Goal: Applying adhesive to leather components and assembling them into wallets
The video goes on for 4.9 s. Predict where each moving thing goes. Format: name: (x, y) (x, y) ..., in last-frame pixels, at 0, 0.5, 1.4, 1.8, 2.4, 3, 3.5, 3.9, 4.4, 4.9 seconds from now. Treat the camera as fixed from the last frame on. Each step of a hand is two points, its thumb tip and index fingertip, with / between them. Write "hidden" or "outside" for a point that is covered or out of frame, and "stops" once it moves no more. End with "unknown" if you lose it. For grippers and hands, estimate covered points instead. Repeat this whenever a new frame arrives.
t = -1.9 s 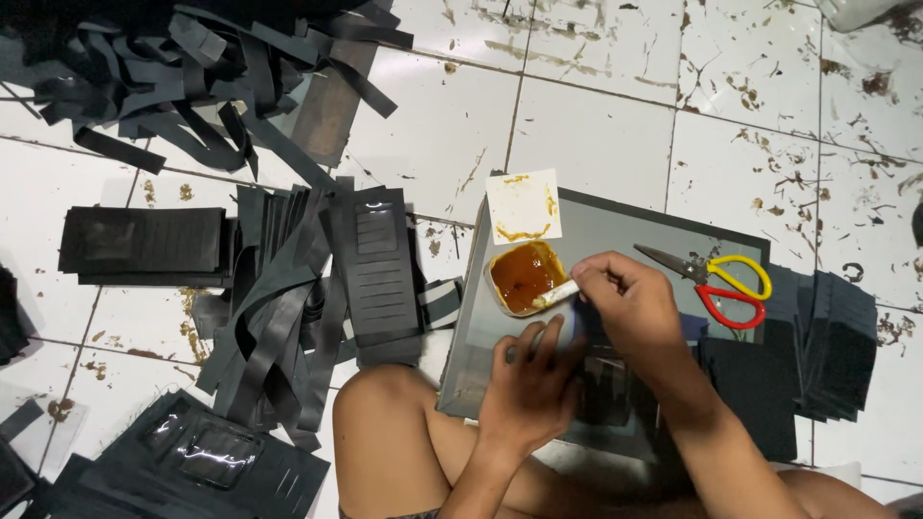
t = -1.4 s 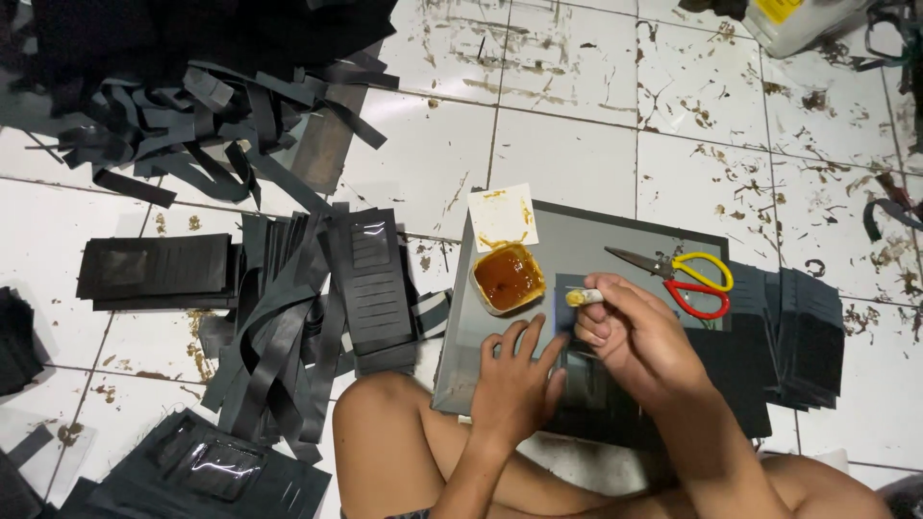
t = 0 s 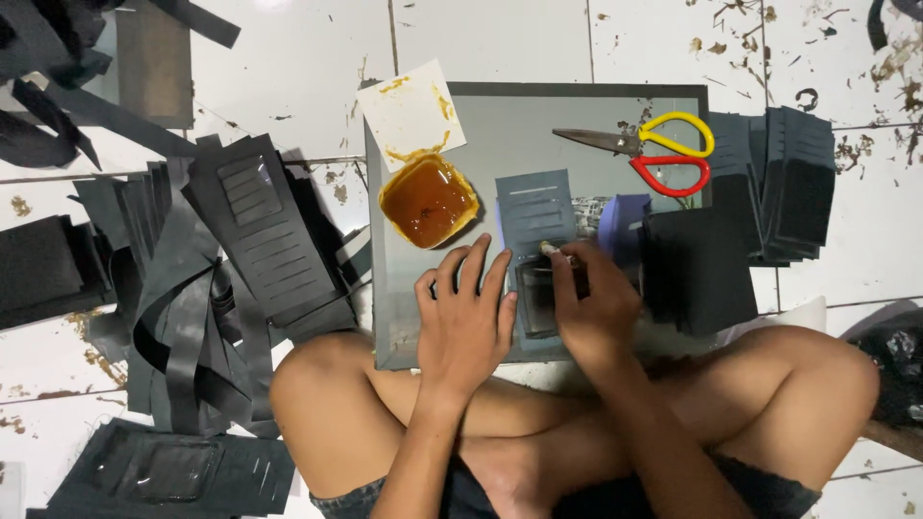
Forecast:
small white glue applicator stick: (560, 255) (562, 252) (445, 220) (440, 209) (515, 244) (591, 253) (544, 254) (524, 257) (511, 266) (522, 326)
left hand: (514, 289)/(511, 251) (516, 298)/(508, 251) (511, 318)/(501, 290) (505, 309)/(500, 263) (519, 307)/(511, 263) (518, 300)/(511, 256) (516, 298)/(509, 251) (514, 301)/(503, 244) (487, 288)/(502, 244) (488, 287)/(502, 245)
right hand: (555, 256)/(562, 251) (579, 253)/(581, 248) (447, 226)/(445, 213) (438, 202)/(453, 198) (537, 225)/(529, 217) (598, 252)/(600, 252) (550, 252)/(552, 252) (528, 257)/(529, 255) (514, 265)/(517, 263) (523, 327)/(531, 327)

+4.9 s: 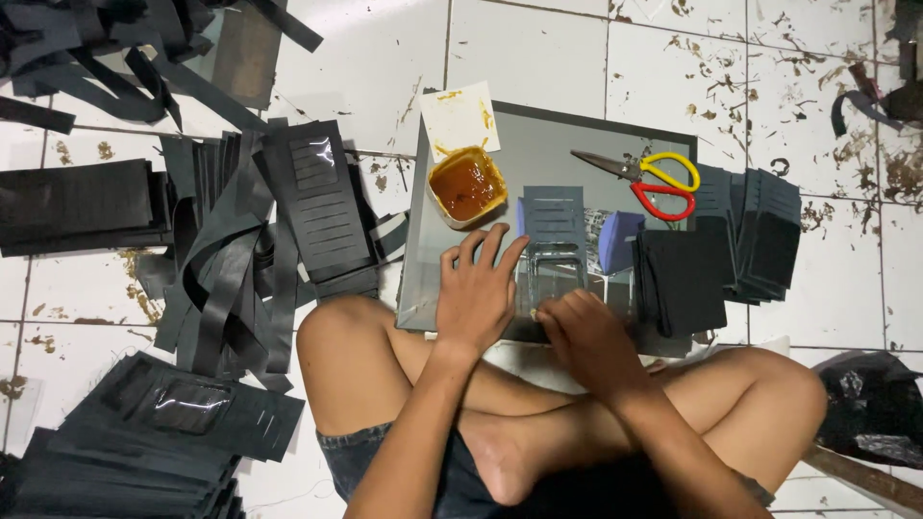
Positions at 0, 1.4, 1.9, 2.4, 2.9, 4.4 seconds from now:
small white glue applicator stick: (537, 313) (460, 182) (556, 226) (589, 254) (595, 276) (638, 330)
left hand: (508, 277)/(526, 241) (511, 280)/(512, 266) (510, 276)/(524, 243) stops
right hand: (538, 314)/(544, 316) (460, 177)/(466, 170) (580, 213)/(573, 207) (591, 255)/(589, 251) (588, 274)/(589, 276) (671, 336)/(667, 331)

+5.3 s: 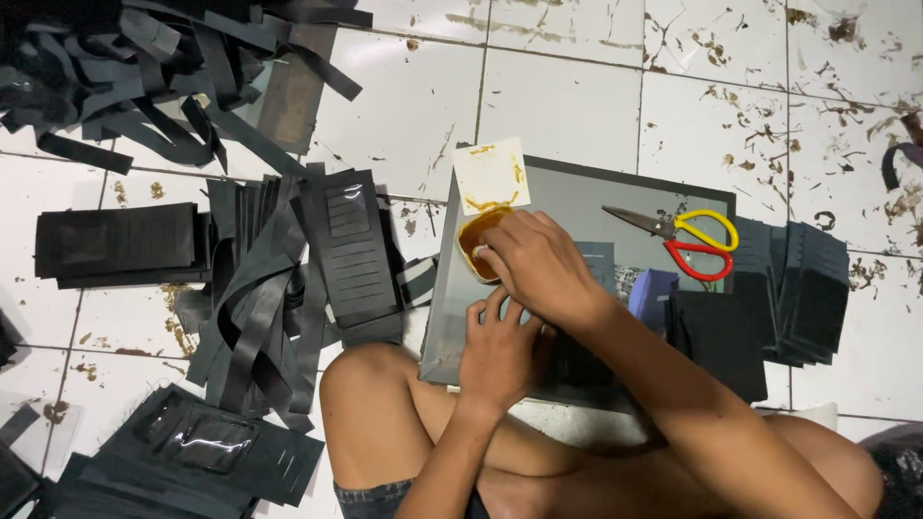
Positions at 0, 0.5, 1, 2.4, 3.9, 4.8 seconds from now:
small white glue applicator stick: (483, 251) (535, 280) (639, 382) (586, 400) (575, 406) (633, 336)
left hand: (536, 337)/(544, 319) (554, 334)/(551, 309) (555, 334)/(555, 296) stops
right hand: (482, 249)/(489, 245) (537, 275)/(538, 271) (658, 399)/(659, 387) (589, 405)/(592, 407) (574, 417)/(582, 412) (633, 342)/(638, 336)

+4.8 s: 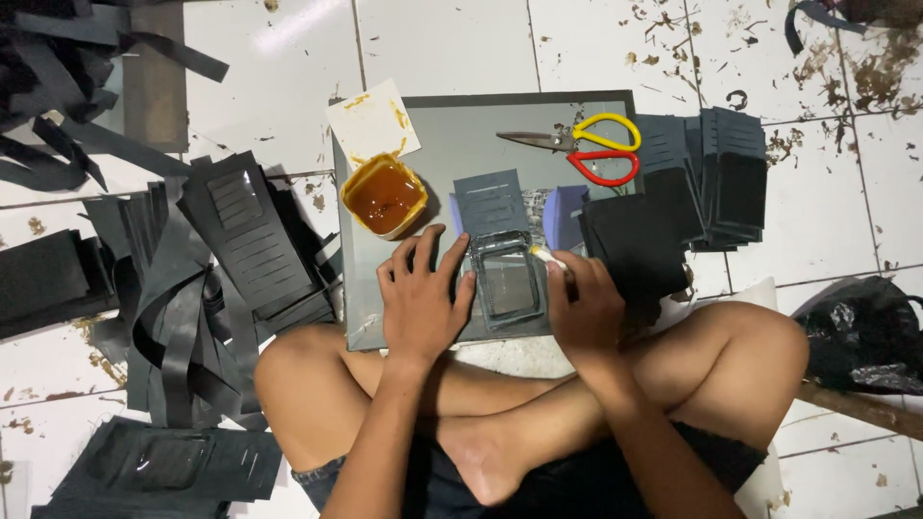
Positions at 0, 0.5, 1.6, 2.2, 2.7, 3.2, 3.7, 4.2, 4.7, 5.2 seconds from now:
small white glue applicator stick: (548, 258) (536, 239) (476, 256) (536, 218) (545, 138) (523, 154) stops
left hand: (473, 275)/(468, 239) (470, 272)/(466, 237) (467, 273)/(462, 235) (463, 273)/(467, 236) (466, 271)/(466, 232) (463, 270)/(466, 236) (452, 268)/(461, 237) (446, 270)/(458, 235) (434, 296)/(435, 280) (530, 373)/(538, 363)
right hand: (550, 264)/(554, 256) (534, 241)/(535, 238) (480, 257)/(476, 255) (546, 239)/(553, 227) (536, 153)/(547, 150) (520, 256)/(529, 231) (532, 282)/(537, 256) (531, 311)/(530, 286) (608, 312)/(628, 286) (648, 301)/(653, 288)

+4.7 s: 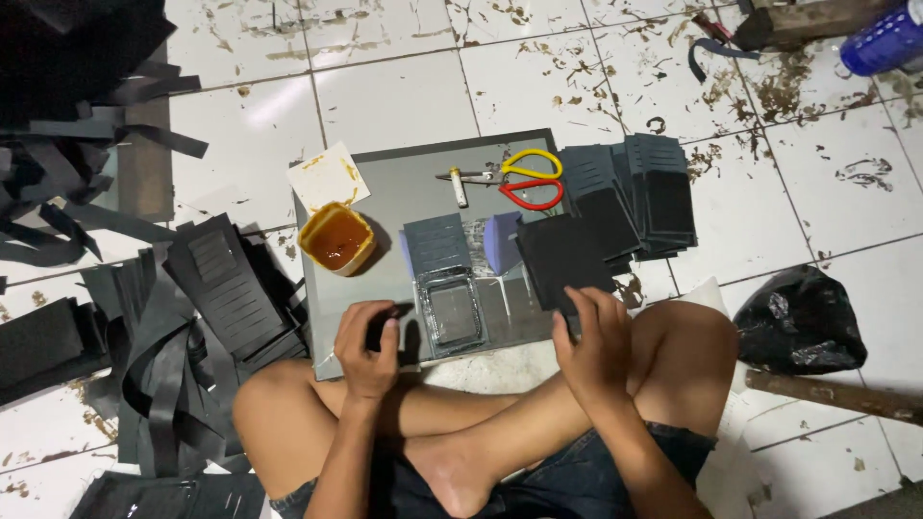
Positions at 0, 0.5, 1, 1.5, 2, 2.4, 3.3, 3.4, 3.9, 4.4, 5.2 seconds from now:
black rectangular lining piece: hidden (569, 269) (514, 361) (501, 362) (503, 375) (505, 377) (503, 372) (502, 371) (501, 372) (458, 376) (428, 386)
black rectangular lining piece: hidden (566, 268) (511, 358) (503, 358) (506, 370) (506, 372) (504, 368) (503, 367) (503, 368) (492, 363) (571, 260)
left hand: (391, 322)/(391, 307) (481, 381)/(487, 370) (515, 383)/(516, 388) (475, 406)/(481, 402) (475, 414)/(476, 413) (474, 411)/(477, 412) (470, 405)/(475, 406) (471, 405)/(478, 402) (469, 403)/(480, 396) (436, 390)/(447, 382) (396, 394)/(411, 396)
right hand: (557, 319)/(568, 292) (586, 302)/(589, 290) (537, 397)/(525, 384) (500, 419)/(495, 411) (496, 423)/(486, 418) (497, 415)/(483, 418) (495, 409)/(482, 414) (493, 409)/(479, 411) (495, 402)/(481, 406) (525, 388)/(510, 367) (601, 292)/(606, 299)

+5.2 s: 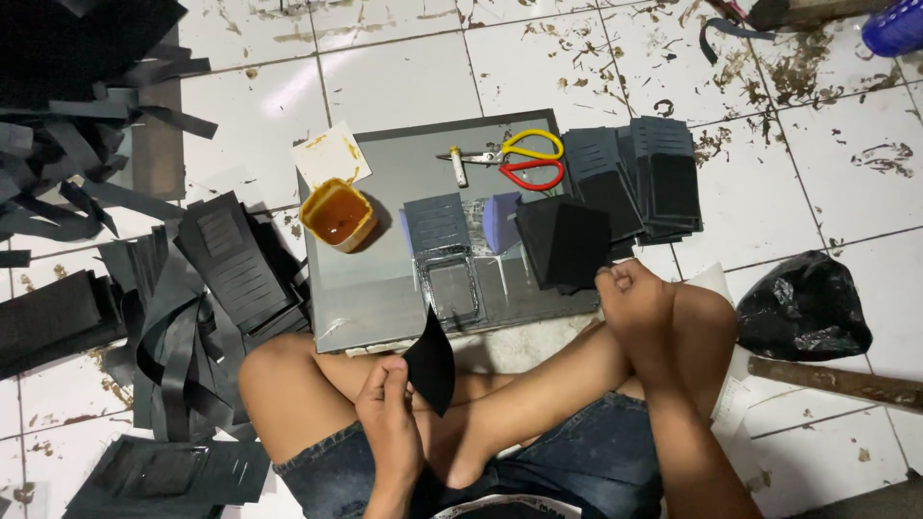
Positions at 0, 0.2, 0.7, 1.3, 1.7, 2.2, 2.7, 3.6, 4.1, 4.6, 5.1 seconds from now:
black rectangular lining piece: (431, 362) (436, 355) (480, 353) (465, 306) (461, 294) (462, 291) (462, 291) (463, 291) (466, 291) (457, 290) (454, 292)
left hand: (400, 368)/(414, 371) (407, 368)/(421, 371) (444, 379)/(449, 369) (437, 301)/(437, 300) (436, 285)/(433, 293) (437, 281)/(432, 294) (435, 279)/(430, 292) (436, 282)/(422, 295) (438, 284)/(427, 276) (439, 286)/(436, 270) (438, 286)/(441, 271)
right hand: (607, 276)/(613, 283) (609, 273)/(618, 291) (498, 352)/(492, 344) (488, 299)/(488, 294) (488, 282)/(488, 283) (483, 277)/(487, 281) (483, 275)/(489, 280) (482, 277)/(491, 281) (486, 273)/(507, 276) (462, 285)/(463, 260) (452, 301)/(446, 266)

